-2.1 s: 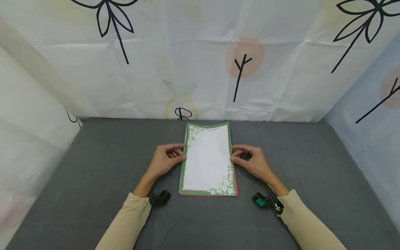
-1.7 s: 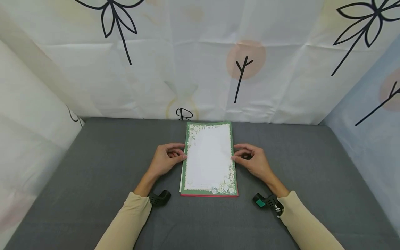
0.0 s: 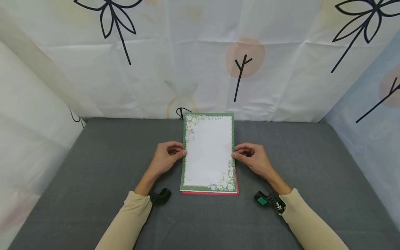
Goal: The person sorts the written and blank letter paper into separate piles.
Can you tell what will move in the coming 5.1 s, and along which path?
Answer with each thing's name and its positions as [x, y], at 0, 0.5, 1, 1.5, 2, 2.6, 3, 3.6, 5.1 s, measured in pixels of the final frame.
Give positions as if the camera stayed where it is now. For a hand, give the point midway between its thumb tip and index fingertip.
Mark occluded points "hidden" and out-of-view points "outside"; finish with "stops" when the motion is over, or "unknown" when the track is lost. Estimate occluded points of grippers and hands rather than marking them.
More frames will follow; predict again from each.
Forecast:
green-bordered floral letter paper: [209, 151] [192, 146] [162, 149] [150, 154] stops
left hand: [184, 151] [165, 143] [137, 144] [127, 149] [122, 150] [156, 142] [180, 142] [186, 152] [186, 149]
right hand: [234, 154] [216, 148] [183, 148] [169, 152] [172, 152] [209, 149] [231, 147] [231, 151] [231, 151]

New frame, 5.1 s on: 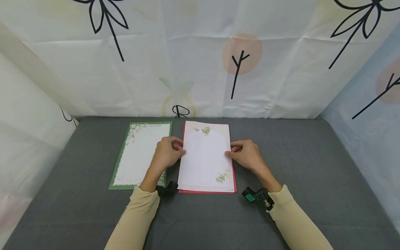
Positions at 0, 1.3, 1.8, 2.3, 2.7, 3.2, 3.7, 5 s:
pale letter paper with leaf sprigs: [206, 156] [219, 151] [241, 145] [260, 148] [268, 151] [270, 154] stops
left hand: [182, 148] [193, 143] [214, 139] [235, 140] [243, 145] [245, 147] [246, 148] [217, 145]
right hand: [228, 149] [242, 140] [266, 135] [283, 139] [291, 142] [294, 145] [295, 148] [268, 143]

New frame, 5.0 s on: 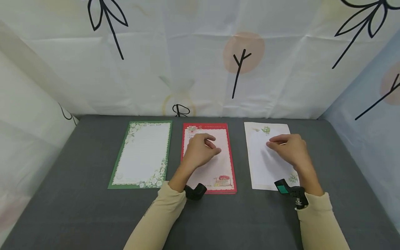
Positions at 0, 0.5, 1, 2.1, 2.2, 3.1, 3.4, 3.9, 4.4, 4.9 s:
red-bordered letter paper: [209, 161] [209, 161] [207, 156] [209, 156] [209, 156] [199, 147] [176, 146] [148, 151] [143, 156] [143, 156]
left hand: [218, 145] [188, 143] [184, 147] [187, 142] [186, 142] [173, 138] [150, 136] [124, 142] [118, 145] [131, 140]
right hand: [269, 143] [228, 145] [229, 144] [227, 141] [228, 142] [221, 139] [198, 139] [169, 143] [166, 150] [182, 148]

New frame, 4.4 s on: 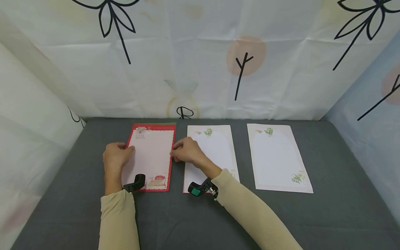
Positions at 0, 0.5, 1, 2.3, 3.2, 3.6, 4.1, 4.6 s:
pale letter paper with leaf sprigs: [211, 156] [211, 156] [211, 156] [214, 156] [243, 148] [267, 149] [279, 157] [279, 158]
left hand: [125, 146] [137, 141] [168, 139] [189, 144] [214, 139] [241, 137] [252, 150] [253, 149]
right hand: [170, 150] [187, 148] [220, 144] [230, 145] [265, 141] [289, 144] [305, 153] [300, 148]

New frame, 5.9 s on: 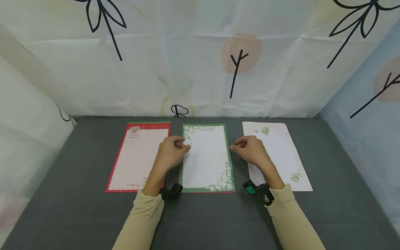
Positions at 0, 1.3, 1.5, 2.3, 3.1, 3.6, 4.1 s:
green-bordered floral letter paper: [206, 157] [208, 155] [208, 155] [204, 151] [162, 146] [142, 153] [142, 154]
left hand: [187, 143] [184, 147] [183, 145] [179, 142] [134, 137] [114, 145] [114, 147]
right hand: [233, 146] [227, 154] [227, 154] [224, 143] [183, 142] [161, 148] [161, 149]

